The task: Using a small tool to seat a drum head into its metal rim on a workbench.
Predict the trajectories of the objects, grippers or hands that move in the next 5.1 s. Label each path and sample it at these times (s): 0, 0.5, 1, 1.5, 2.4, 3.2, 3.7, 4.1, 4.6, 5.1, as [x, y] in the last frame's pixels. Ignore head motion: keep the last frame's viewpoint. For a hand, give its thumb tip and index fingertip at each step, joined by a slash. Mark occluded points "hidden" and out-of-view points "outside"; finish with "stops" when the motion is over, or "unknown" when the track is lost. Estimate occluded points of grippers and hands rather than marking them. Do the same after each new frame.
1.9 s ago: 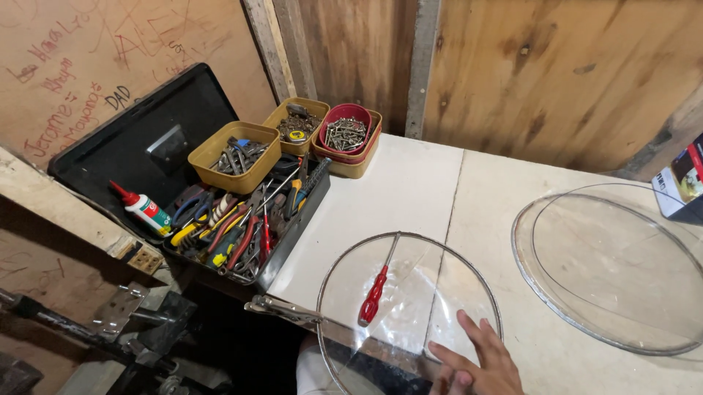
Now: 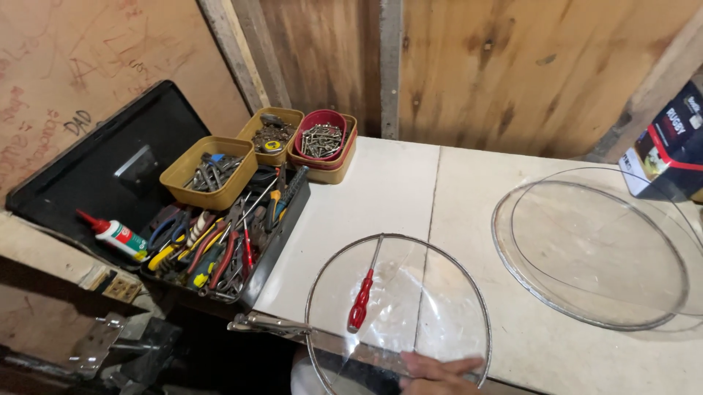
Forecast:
red-handled screwdriver: [366, 287] [366, 287] [366, 287] [365, 284] [370, 264] [380, 254] [378, 255] [377, 249] stops

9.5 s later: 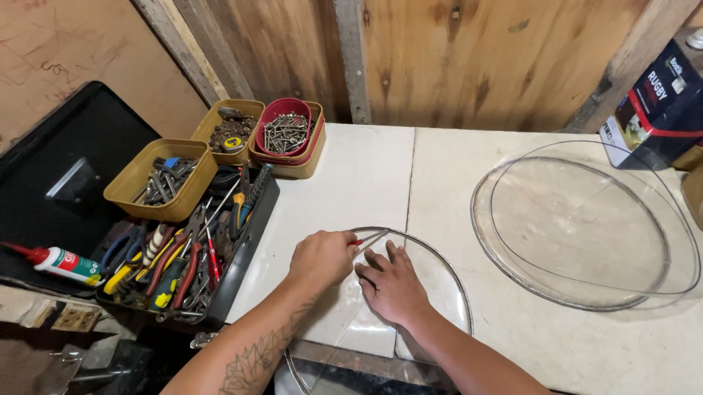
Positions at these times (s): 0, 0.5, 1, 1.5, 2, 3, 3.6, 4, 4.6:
red-handled screwdriver: [355, 244] [361, 248] [370, 245] [369, 245] [376, 235] [362, 245] stops

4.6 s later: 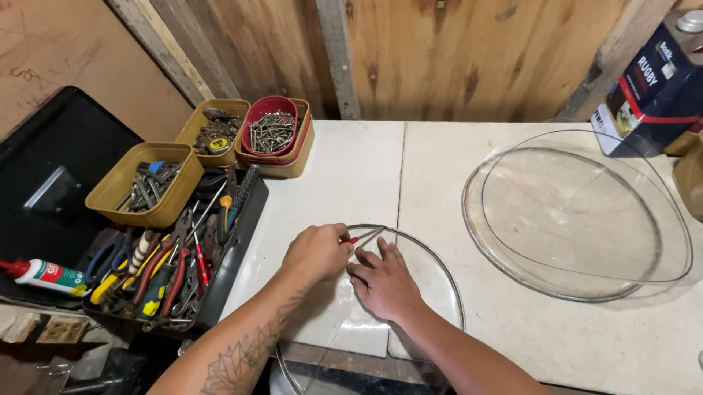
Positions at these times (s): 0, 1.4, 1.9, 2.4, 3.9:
red-handled screwdriver: [350, 241] [365, 243] [367, 243] [358, 242] [374, 242]
left hand: [349, 247]/[347, 241] [354, 253]/[357, 251] [354, 257]/[356, 254] [358, 252]/[356, 248] [359, 256]/[360, 253]

